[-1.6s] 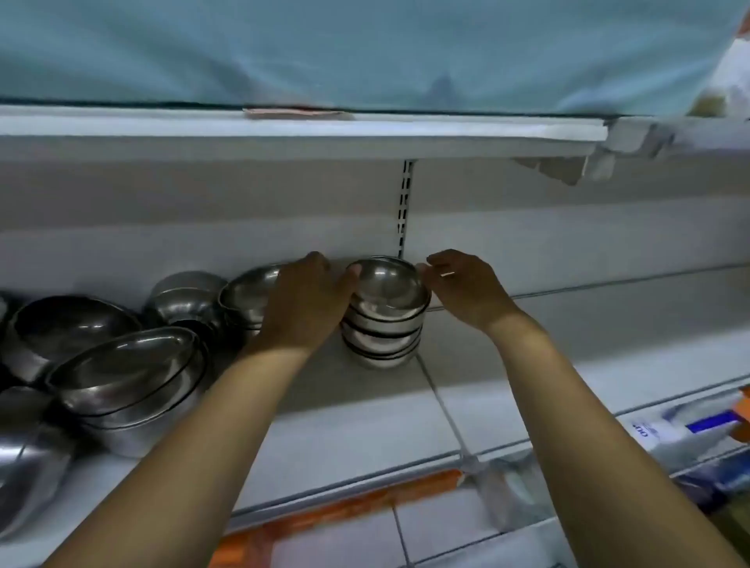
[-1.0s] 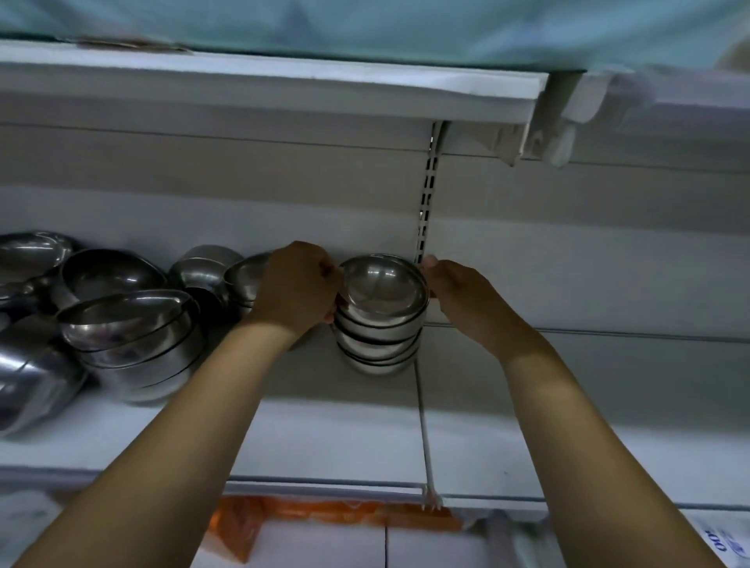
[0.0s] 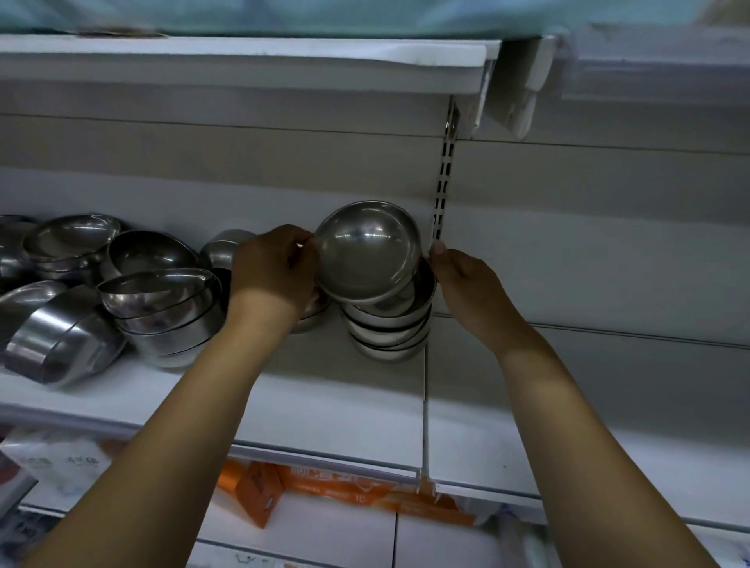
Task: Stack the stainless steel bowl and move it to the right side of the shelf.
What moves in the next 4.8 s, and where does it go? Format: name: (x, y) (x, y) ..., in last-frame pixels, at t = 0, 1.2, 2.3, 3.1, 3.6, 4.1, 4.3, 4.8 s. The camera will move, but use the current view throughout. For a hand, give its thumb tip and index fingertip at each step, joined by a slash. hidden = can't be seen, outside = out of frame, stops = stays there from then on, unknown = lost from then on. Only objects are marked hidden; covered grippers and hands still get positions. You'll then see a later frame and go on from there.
small steel bowl: (367, 252) (323, 375) (329, 377) (329, 378) (327, 379) (317, 384) (306, 404) (306, 418)
wide straight-sided steel bowl: (395, 309) (378, 280) (454, 397) (408, 371) stops
small steel bowl: (387, 335) (387, 335) (387, 335) (387, 335) (376, 305) (333, 312) (319, 338) (317, 363)
left hand: (304, 241)/(315, 253) (272, 352)/(292, 349) (308, 355)/(302, 337) (287, 345)/(306, 342) (281, 344)/(299, 345) (250, 338)/(289, 340) (240, 335)/(284, 331) (272, 342)/(300, 339)
right hand: (438, 244)/(436, 287) (421, 262)/(438, 296) (533, 422)/(522, 429) (404, 334)/(410, 335) (379, 333)/(376, 334) (344, 356)/(343, 352) (336, 380)/(332, 376) (317, 416)/(321, 388)

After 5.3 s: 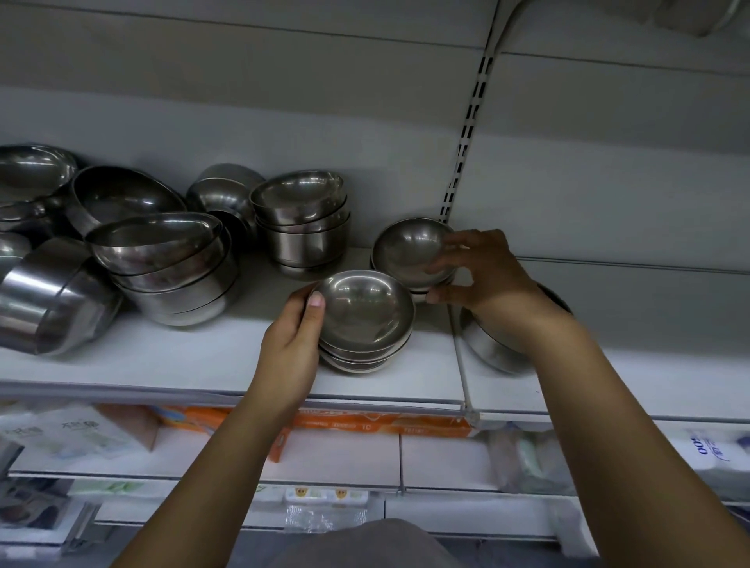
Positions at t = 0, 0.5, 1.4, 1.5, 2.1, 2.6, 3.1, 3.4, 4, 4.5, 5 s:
small steel bowl: (360, 365) (360, 367) (355, 366) (358, 366) (358, 367) (361, 367) (364, 366) (364, 366) (353, 365) (350, 366) (420, 395)
small steel bowl: (363, 313) (364, 314) (355, 356) (358, 355) (359, 356) (362, 356) (364, 355) (364, 355) (356, 353) (354, 355) (425, 379)
small steel bowl: (414, 252) (415, 256) (356, 298) (359, 300) (370, 297) (386, 292) (372, 313) (372, 313) (323, 331) (315, 324) (431, 366)
small steel bowl: (420, 294) (420, 294) (420, 294) (420, 294) (420, 294) (419, 264) (415, 219) (364, 266) (332, 277) (330, 274) (455, 293)
left hand: (314, 295)/(331, 284) (312, 294)/(333, 292) (310, 294)/(331, 292) (311, 295)/(328, 291) (307, 295)/(326, 287) (310, 286)/(314, 278) (294, 285)/(307, 276) (297, 286)/(322, 276) (302, 278)/(321, 254) (305, 259)/(336, 254) (369, 259)/(409, 254)
right hand: (428, 298)/(427, 269) (437, 275)/(436, 271) (397, 346)/(388, 319) (406, 332)/(396, 293) (432, 283)/(429, 256) (434, 259)/(441, 266) (451, 214)/(441, 213) (414, 250)/(406, 253) (399, 268)/(400, 263) (415, 270)/(390, 271) (563, 292)/(485, 271)

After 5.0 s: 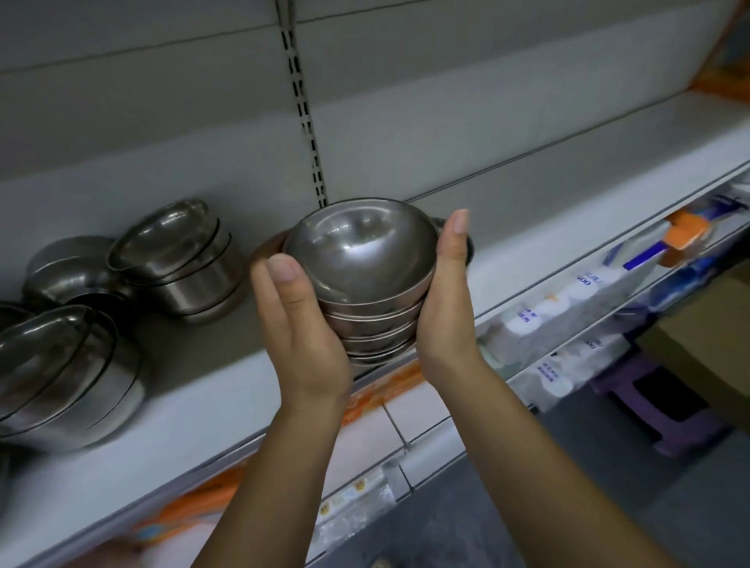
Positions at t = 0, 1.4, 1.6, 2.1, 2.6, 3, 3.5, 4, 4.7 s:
small steel bowl: (380, 357) outside outside outside outside outside (741, 95) (728, 91) outside
small steel bowl: (377, 342) outside outside outside outside outside (739, 90) (726, 86) outside
small steel bowl: (373, 323) outside outside outside outside outside outside (740, 73) outside
small steel bowl: (361, 254) outside outside outside outside outside outside (747, 47) outside
left hand: (273, 264)/(307, 243) outside outside outside outside/(739, 72) outside/(729, 83) (749, 95)/(701, 73) (720, 97)/(687, 78) (721, 119)/(690, 91)
right hand: (444, 215)/(379, 227) outside outside outside outside outside (742, 93)/(735, 71) (735, 88)/(729, 78) outside/(748, 96)

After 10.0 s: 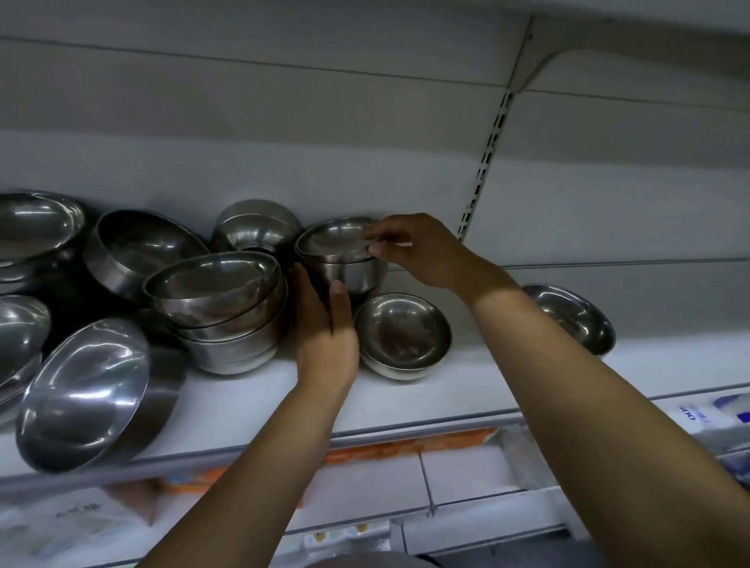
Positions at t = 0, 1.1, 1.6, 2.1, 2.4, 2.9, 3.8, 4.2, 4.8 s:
small steel bowl: (402, 335) (402, 335) (372, 398) (361, 403) (360, 405) (361, 406) (361, 406) (360, 410) (371, 421)
small steel bowl: (339, 239) (402, 320) (372, 340) (362, 345) (362, 347) (363, 348) (365, 350) (362, 352) (371, 362)
deep steel bowl: (353, 275) (353, 275) (353, 275) (353, 275) (340, 257) (348, 243) (434, 271) stops
small steel bowl: (352, 290) (352, 290) (352, 290) (352, 290) (352, 290) (352, 290) (352, 290) (352, 290) (337, 273)
left hand: (332, 281)/(297, 262) (357, 289)/(317, 272) (327, 319)/(339, 301) (312, 319)/(327, 301) (308, 317)/(330, 309) (304, 320)/(324, 306) (308, 319)/(336, 311) (295, 315)/(318, 303) (313, 325)/(339, 331)
right hand: (370, 249)/(364, 237) (441, 353)/(438, 340) (423, 373)/(417, 326) (402, 289)/(397, 270) (363, 271)/(361, 250) (371, 265)/(376, 258) (439, 303)/(446, 294) (407, 273)/(410, 258) (357, 299)/(358, 293)

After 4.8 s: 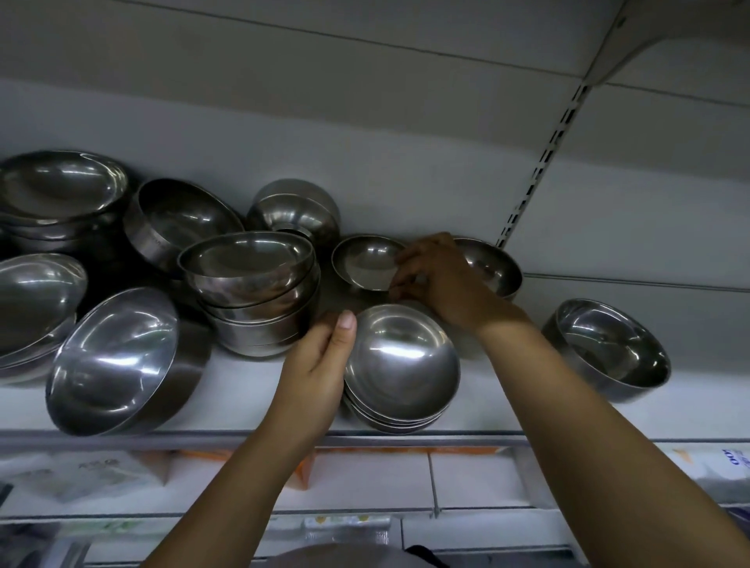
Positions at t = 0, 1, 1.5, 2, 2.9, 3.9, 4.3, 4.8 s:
small steel bowl: (393, 425) (392, 431) (395, 427) (406, 429) (371, 388) (375, 391) (380, 395) (365, 389)
small steel bowl: (400, 363) (399, 382) (395, 409) (401, 407) (370, 369) (379, 374) (381, 378) (366, 371)
small steel bowl: (370, 263) (427, 310) (450, 384) (441, 376) (395, 335) (394, 388) (394, 392) (368, 383)
shallow steel bowl: (246, 267) (246, 267) (246, 267) (246, 267) (248, 264) (382, 300) (381, 302) (372, 298)
shallow steel bowl: (261, 309) (261, 309) (261, 309) (261, 309) (261, 309) (261, 309) (261, 309) (259, 273)
left hand: (345, 318)/(369, 327) (328, 316)/(373, 314) (356, 317)/(377, 322) (348, 319)/(335, 313) (242, 291)/(211, 292) (370, 352)/(344, 324) (370, 362)/(346, 319) (283, 286)/(254, 288)
right hand: (388, 294)/(391, 288) (442, 342)/(442, 343) (440, 396)/(437, 387) (459, 357)/(445, 322) (435, 302)/(403, 303) (461, 291)/(405, 293) (445, 290)/(401, 292) (421, 291)/(394, 287)

